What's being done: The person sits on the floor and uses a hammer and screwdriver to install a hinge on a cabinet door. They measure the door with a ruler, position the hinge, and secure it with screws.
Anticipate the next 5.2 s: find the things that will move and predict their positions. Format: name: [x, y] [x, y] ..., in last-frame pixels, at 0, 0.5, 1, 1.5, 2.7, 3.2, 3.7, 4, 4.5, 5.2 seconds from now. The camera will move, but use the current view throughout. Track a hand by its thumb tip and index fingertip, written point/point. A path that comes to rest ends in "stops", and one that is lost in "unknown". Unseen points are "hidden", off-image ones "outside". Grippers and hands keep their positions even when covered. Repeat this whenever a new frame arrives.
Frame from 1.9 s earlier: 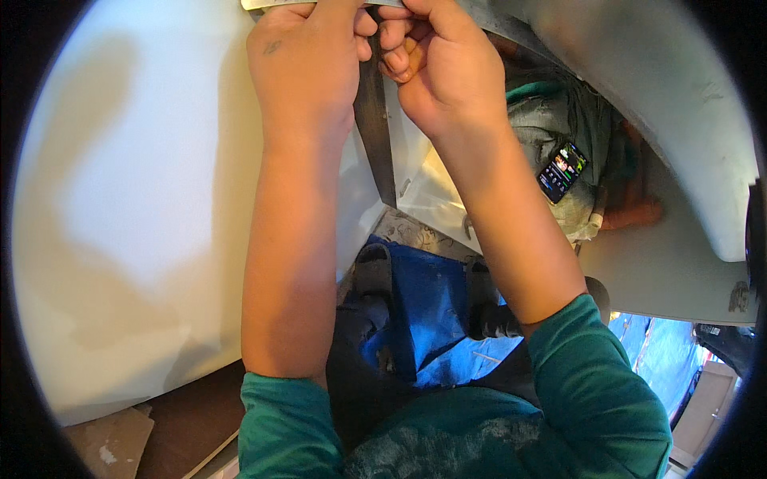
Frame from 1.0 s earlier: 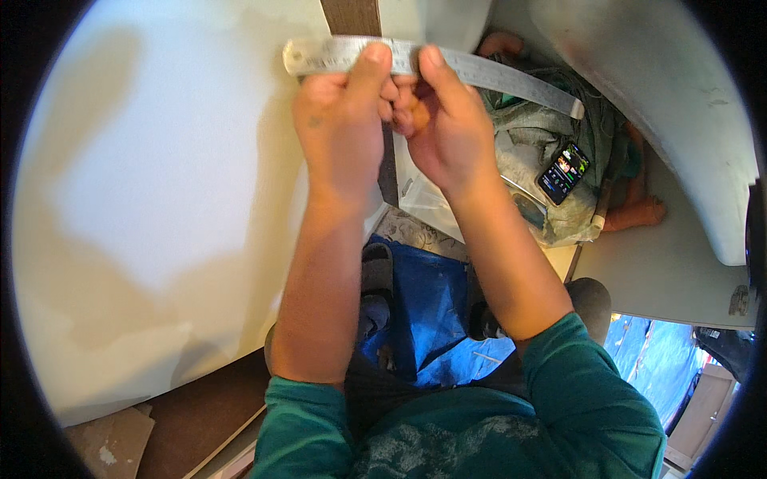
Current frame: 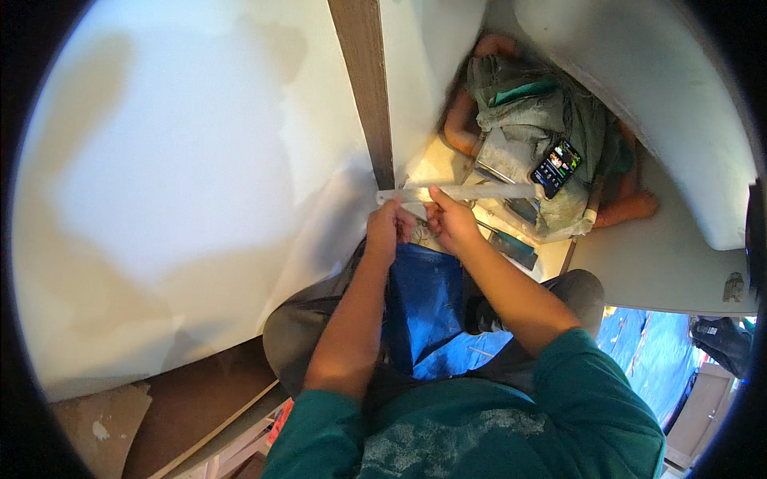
long steel ruler: [463, 192] [527, 220] [534, 205] [533, 204] [512, 220] [513, 213] [474, 239] [482, 227] [486, 227] [586, 286]
left hand: [406, 203]/[413, 221] [411, 92]/[358, 38] [408, 146]/[394, 135] [388, 94]/[375, 111] [451, 261]/[446, 269] [428, 288]/[418, 283] [427, 299]/[430, 287] [431, 304]/[427, 288] [437, 301]/[422, 291] [438, 305]/[436, 301]
right hand: [433, 188]/[430, 204] [490, 228]/[491, 246] [487, 217]/[492, 236] [484, 219]/[490, 238] [469, 241]/[474, 257] [486, 236]/[493, 243] [488, 254]/[492, 246] [494, 243]/[495, 232] [474, 242]/[480, 238] [559, 311]/[565, 294]

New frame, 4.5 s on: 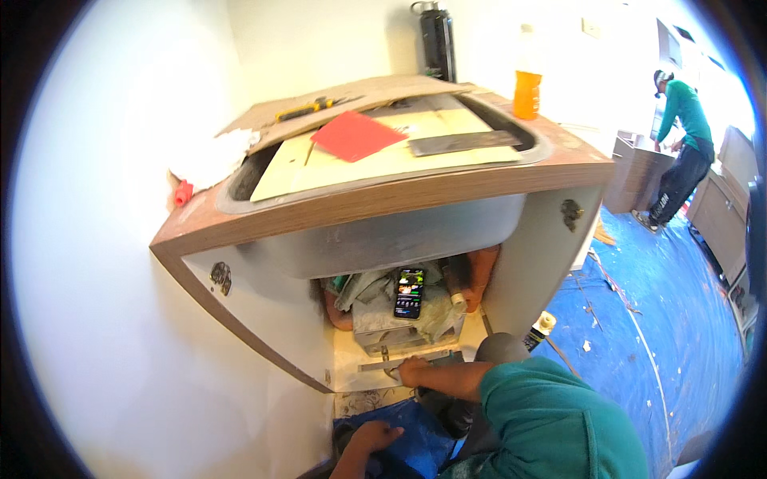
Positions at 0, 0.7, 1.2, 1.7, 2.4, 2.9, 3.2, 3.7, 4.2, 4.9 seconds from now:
snap-off cutter blade: hidden hidden hidden hidden hidden hidden [590, 70] [448, 371] [344, 382] [304, 357]
left hand: [402, 432]/[390, 433] [411, 434]/[410, 433] [468, 409]/[465, 415] [705, 416]/[703, 402] [414, 431]/[404, 421] [361, 473]/[341, 460] outside [454, 419]/[437, 366] [348, 394]/[356, 393] outside
right hand: [405, 377]/[409, 371] [478, 374]/[476, 360] [478, 371]/[476, 357] [474, 374]/[475, 362] [559, 95]/[555, 103] [512, 87]/[515, 95] [610, 75]/[607, 79] [454, 342]/[467, 343] [364, 370]/[368, 379] [347, 348]/[343, 346]

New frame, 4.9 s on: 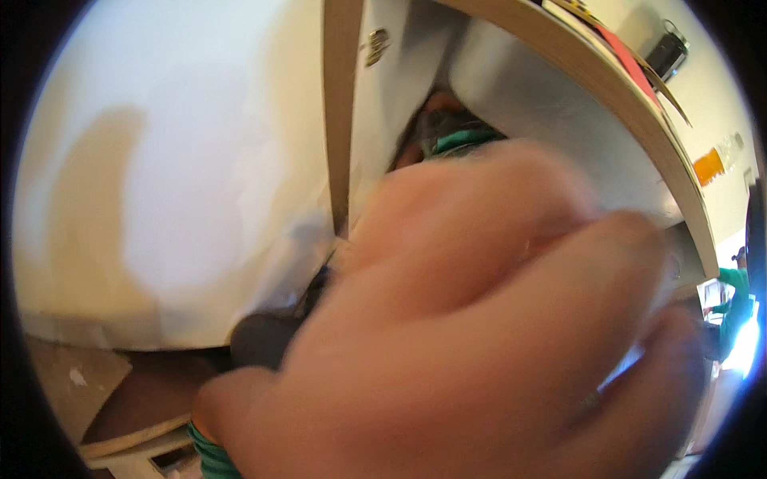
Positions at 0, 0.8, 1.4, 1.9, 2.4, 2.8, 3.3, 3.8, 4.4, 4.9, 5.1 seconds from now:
snap-off cutter blade: [416, 188] [401, 107] [391, 69] [381, 115] [390, 85] [380, 88] outside outside outside [362, 7] [363, 11]
left hand: [587, 478]/[613, 451] [331, 191]/[327, 201] [353, 230]/[347, 233] [358, 235]/[355, 235] [366, 168]/[373, 178] [347, 94]/[363, 109] outside/[349, 8] outside outside/[353, 13] outside/[356, 10] outside
right hand: [439, 210]/[430, 206] [400, 130]/[405, 124] [384, 75]/[383, 75] [392, 109]/[381, 99] [400, 99]/[403, 80] [405, 109]/[407, 96] outside/[378, 16] outside/[377, 5] [389, 6]/[378, 19] [390, 8]/[378, 22] outside/[384, 3]

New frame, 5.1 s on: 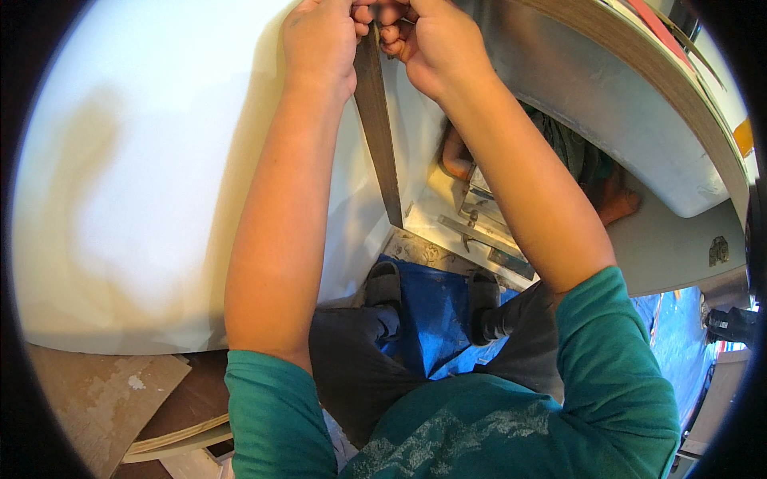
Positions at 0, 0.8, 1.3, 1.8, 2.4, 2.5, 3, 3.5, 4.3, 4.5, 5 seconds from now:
snap-off cutter blade: [376, 13] [383, 28] [386, 37] [384, 27] [381, 16] [381, 15] [383, 15] [381, 26] [377, 42] [385, 72] [386, 77]
left hand: outside/[372, 0] outside [363, 32]/[379, 45] outside [356, 10]/[371, 24] [359, 16]/[374, 30] [362, 17]/[374, 32] outside [356, 43]/[365, 57] [363, 69]/[374, 82] [356, 45]/[367, 56]
right hand: outside/[395, 2] outside [408, 33]/[398, 50] outside/[396, 5] [402, 8]/[394, 25] [403, 13]/[395, 31] [403, 15]/[392, 31] outside/[390, 1] [393, 38]/[384, 51] [396, 69]/[390, 81] [398, 39]/[390, 54]

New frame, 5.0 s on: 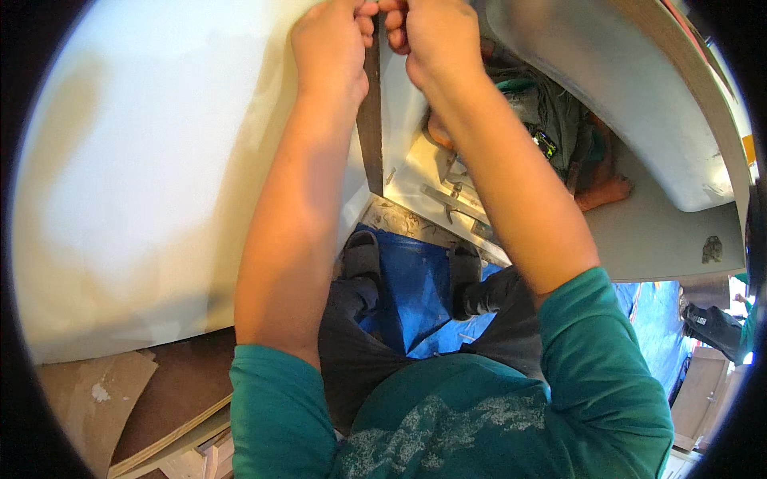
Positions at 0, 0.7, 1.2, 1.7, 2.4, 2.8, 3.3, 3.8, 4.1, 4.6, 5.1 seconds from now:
snap-off cutter blade: [384, 30] [385, 39] [385, 106] [386, 147] [464, 195] [457, 184] [406, 141] [405, 146] [411, 170] [437, 148] [427, 183]
left hand: outside/[365, 6] [365, 39]/[375, 53] [358, 35]/[371, 46] [371, 146]/[379, 156] [392, 155]/[375, 155] [386, 191]/[378, 176] [399, 212]/[392, 213] [388, 159]/[394, 159] [403, 174]/[405, 170] [390, 175]/[386, 185] [398, 185]/[391, 190]
right hand: outside/[393, 4] [405, 35]/[394, 51] [403, 30]/[393, 46] [393, 143]/[391, 154] [464, 191]/[472, 209] [459, 180]/[462, 198] [413, 138]/[409, 146] [415, 142]/[411, 148] [411, 171]/[411, 179] [448, 141]/[444, 152] [446, 203]/[433, 185]

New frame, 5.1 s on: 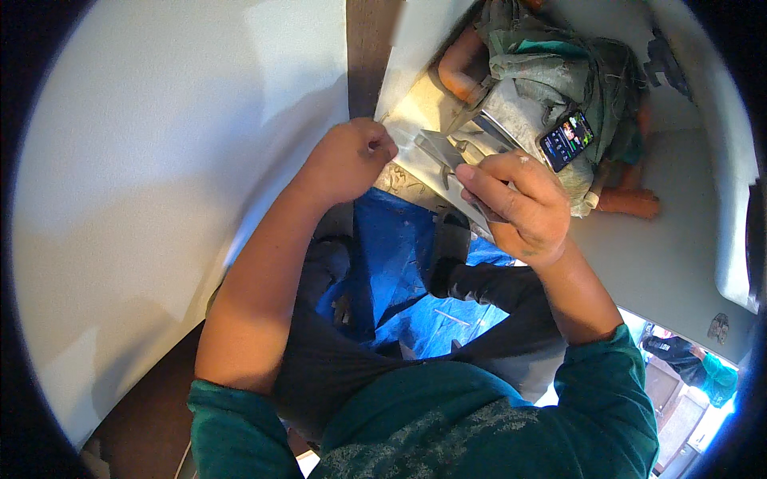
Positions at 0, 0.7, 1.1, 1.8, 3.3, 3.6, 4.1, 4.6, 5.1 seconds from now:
snap-off cutter blade: [453, 162] [457, 176] [460, 172] [426, 121] [392, 76] [388, 102] [394, 101] [388, 101] [400, 73]
left hand: [395, 145]/[383, 149] [419, 129]/[401, 167] [432, 147]/[419, 153] [402, 119]/[407, 130] [376, 72]/[379, 79] [373, 100]/[371, 114] [375, 100]/[379, 111] [372, 97]/[372, 111] [371, 69]/[376, 86]
right hand: [475, 197]/[466, 171] [471, 154]/[475, 177] [476, 154]/[476, 174] [446, 117]/[435, 132] [411, 67]/[394, 88] [394, 98]/[385, 113] [397, 101]/[386, 111] [396, 99]/[382, 110] [404, 67]/[389, 86]

